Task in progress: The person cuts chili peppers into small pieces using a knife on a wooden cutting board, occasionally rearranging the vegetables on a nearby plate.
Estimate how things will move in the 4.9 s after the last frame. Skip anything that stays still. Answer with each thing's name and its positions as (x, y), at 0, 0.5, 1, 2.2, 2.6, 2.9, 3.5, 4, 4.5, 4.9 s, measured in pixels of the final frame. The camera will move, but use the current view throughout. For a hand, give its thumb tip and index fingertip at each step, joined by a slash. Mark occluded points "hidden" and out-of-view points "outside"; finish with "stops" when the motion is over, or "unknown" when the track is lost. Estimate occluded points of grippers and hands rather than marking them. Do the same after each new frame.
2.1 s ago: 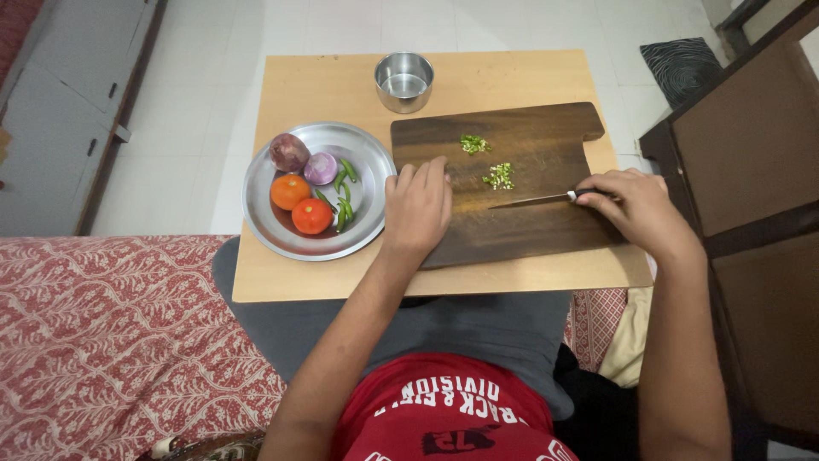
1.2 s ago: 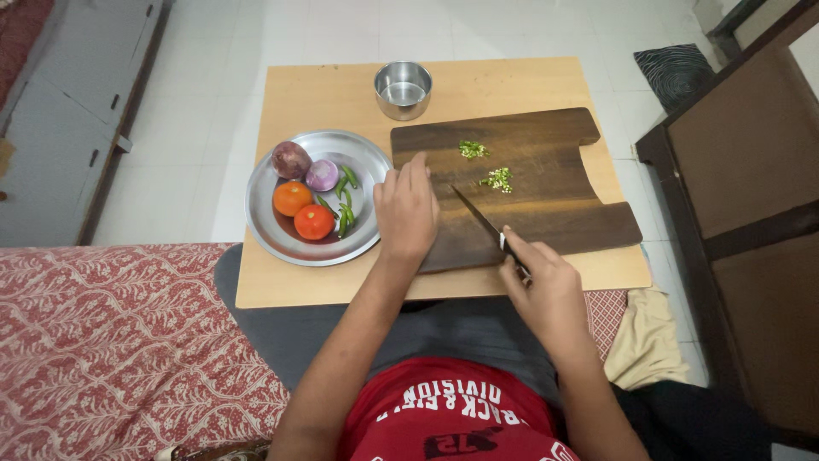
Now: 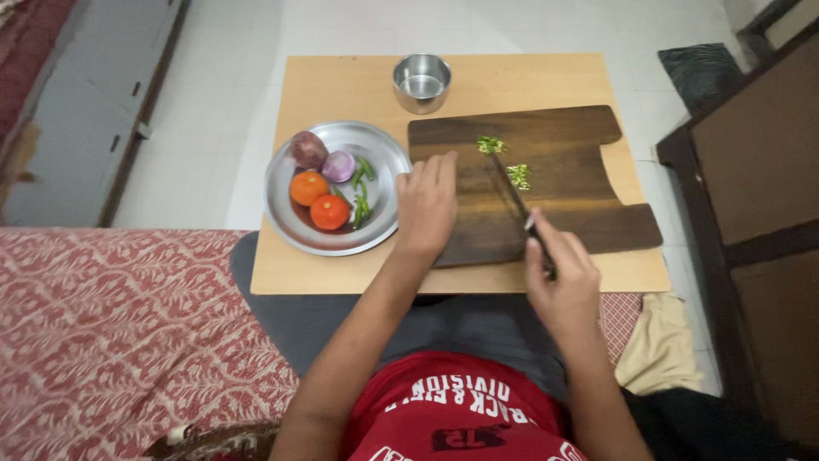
green chili pepper: (342, 196) (342, 196) (342, 196) (342, 196) (342, 196) hidden hidden hidden (452, 194) (459, 205)
left hand: (446, 180)/(449, 153) (462, 191)/(453, 184) (346, 196)/(341, 173) (305, 221)/(308, 203) (310, 204)/(312, 193) (319, 192)/(321, 176) (317, 182)/(319, 178) (334, 190)/(328, 169) (443, 215)/(447, 191) (447, 220)/(454, 202)
right hand: (533, 243)/(538, 211) (541, 239)/(550, 219) (536, 243)/(545, 225) (537, 239)/(548, 224) (538, 239)/(550, 226) (537, 239)/(549, 226) (537, 240)/(549, 225) (536, 240)/(547, 224) (538, 240)/(549, 227) (540, 241)/(557, 224)

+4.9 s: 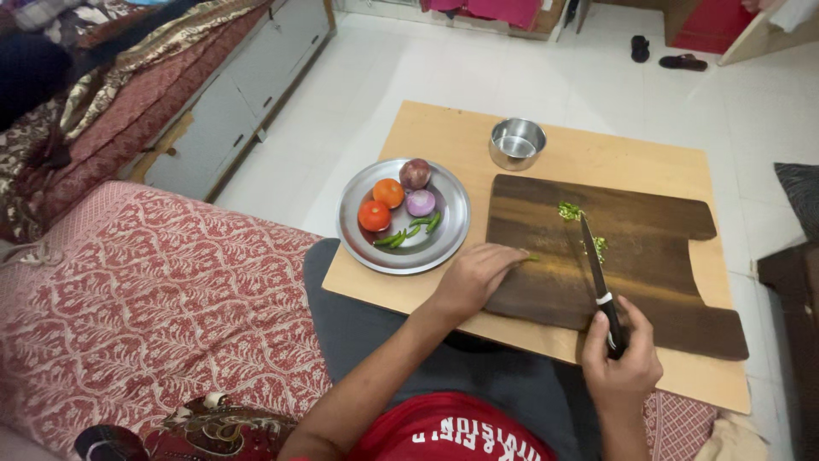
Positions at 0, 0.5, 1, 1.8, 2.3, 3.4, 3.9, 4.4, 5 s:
black-handled knife: (600, 286) (601, 286) (607, 287) (597, 288) (611, 287) (617, 285) (590, 285) (585, 289) (575, 286)
green chili pepper: (526, 257) (525, 261) (523, 255) (527, 253) (532, 252) (546, 242) (546, 233) (543, 240) (543, 250)
left hand: (512, 268)/(523, 252) (522, 270)/(523, 256) (518, 268)/(520, 255) (518, 264)/(518, 254) (520, 267)/(524, 256) (539, 251)/(541, 236) (542, 254)/(542, 231) (542, 256)/(540, 235) (535, 256)/(541, 246)
right hand: (602, 314)/(625, 302) (602, 315)/(627, 305) (614, 321)/(638, 306) (604, 311)/(627, 307) (614, 311)/(627, 289) (624, 319)/(632, 292) (591, 318)/(605, 295) (587, 318)/(603, 294) (577, 315)/(587, 281)

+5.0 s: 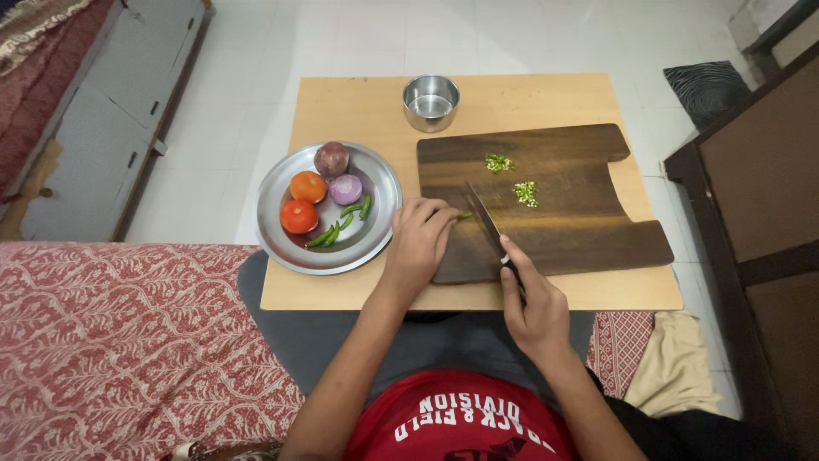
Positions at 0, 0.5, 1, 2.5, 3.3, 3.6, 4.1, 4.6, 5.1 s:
left hand: (454, 224)/(458, 214) (457, 227)/(460, 211) (463, 240)/(452, 214) (455, 217)/(450, 202) (458, 222)/(455, 214) stops
right hand: (505, 271)/(506, 237) (505, 270)/(506, 239) (508, 270)/(508, 237) (507, 269)/(506, 238) (501, 274)/(500, 241) (499, 283)/(497, 245) (503, 281)/(501, 244) (498, 281)/(493, 244) (500, 287)/(493, 245)

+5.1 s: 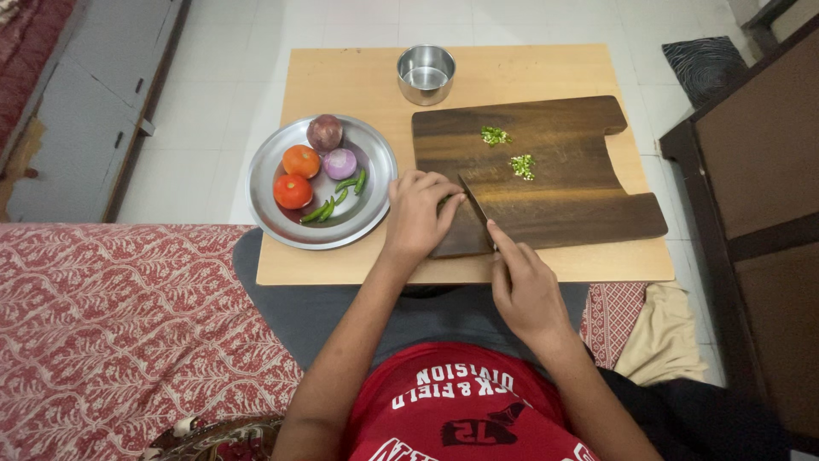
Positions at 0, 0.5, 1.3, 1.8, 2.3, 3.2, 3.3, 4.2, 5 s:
black-handled knife: (489, 230) (486, 233) (492, 246) (521, 222) (499, 178) (484, 180) (481, 182) (584, 86) (610, 74)
small chili stem end: hidden hidden hidden (472, 196) (472, 196) (474, 199) (473, 199) (574, 118) (581, 122)
right hand: (499, 262)/(493, 220) (497, 266)/(491, 222) (501, 277)/(498, 234) (525, 247)/(526, 207) (489, 194)/(505, 182) (478, 198)/(493, 188) (473, 203)/(489, 190) (575, 112)/(590, 100) (581, 103)/(606, 98)

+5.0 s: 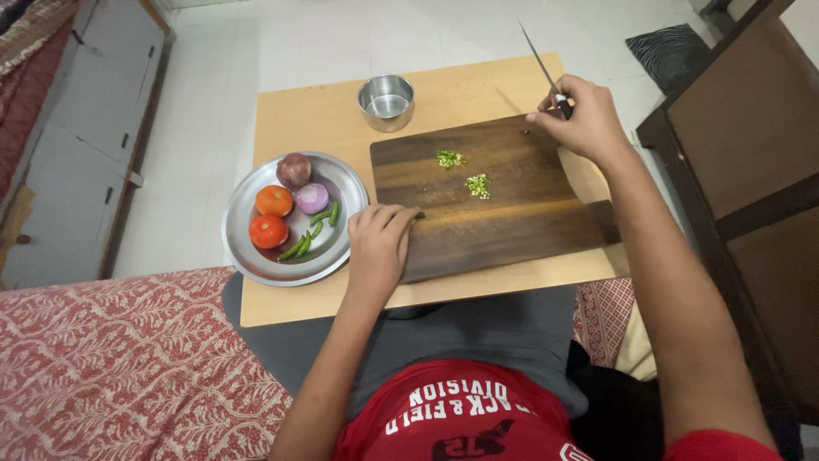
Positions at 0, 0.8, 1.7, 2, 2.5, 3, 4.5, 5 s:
black-handled knife: (555, 88) (461, 394) (457, 226) (521, 224) (524, 247) (485, 261) (445, 252) (444, 249)
green chili pepper: (417, 216) (414, 218) (418, 226) (423, 230) (417, 230) (428, 229) stops
left hand: (410, 227)/(415, 211) (409, 226)/(411, 213) (394, 225)/(413, 209) (413, 229)/(416, 211) (407, 237)/(423, 222) (394, 236)/(400, 212) (419, 233)/(426, 224) (421, 233)/(427, 223)
right hand: (533, 118)/(555, 110) (359, 435)/(343, 396) (492, 271)/(473, 210) (521, 255)/(527, 226) (525, 272)/(530, 253) (490, 283)/(492, 248) (469, 289)/(456, 252) (464, 287)/(452, 248)

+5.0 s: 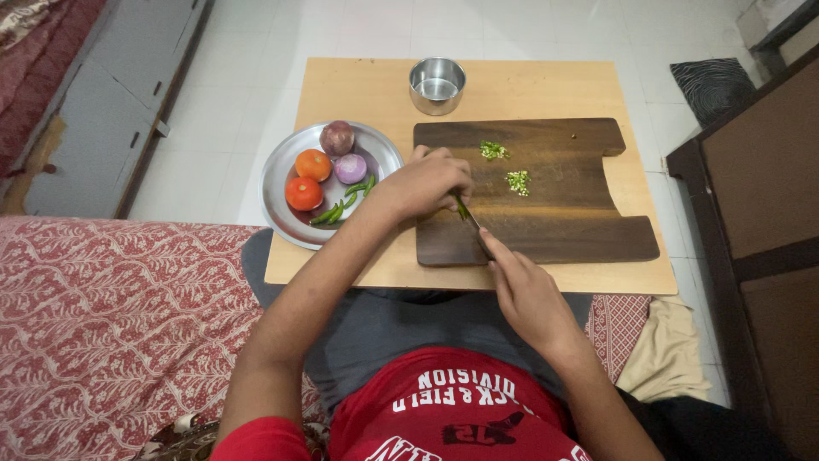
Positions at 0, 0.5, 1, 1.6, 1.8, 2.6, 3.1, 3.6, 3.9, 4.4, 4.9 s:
right hand: (492, 269)/(485, 229) (489, 268)/(482, 229) (488, 266)/(479, 225) (486, 268)/(476, 225) (486, 269)/(477, 227) (484, 267)/(476, 224) (481, 267)/(474, 223) (483, 264)/(473, 224) (480, 259)/(470, 221) (481, 258)/(471, 218) (489, 271)/(477, 228)

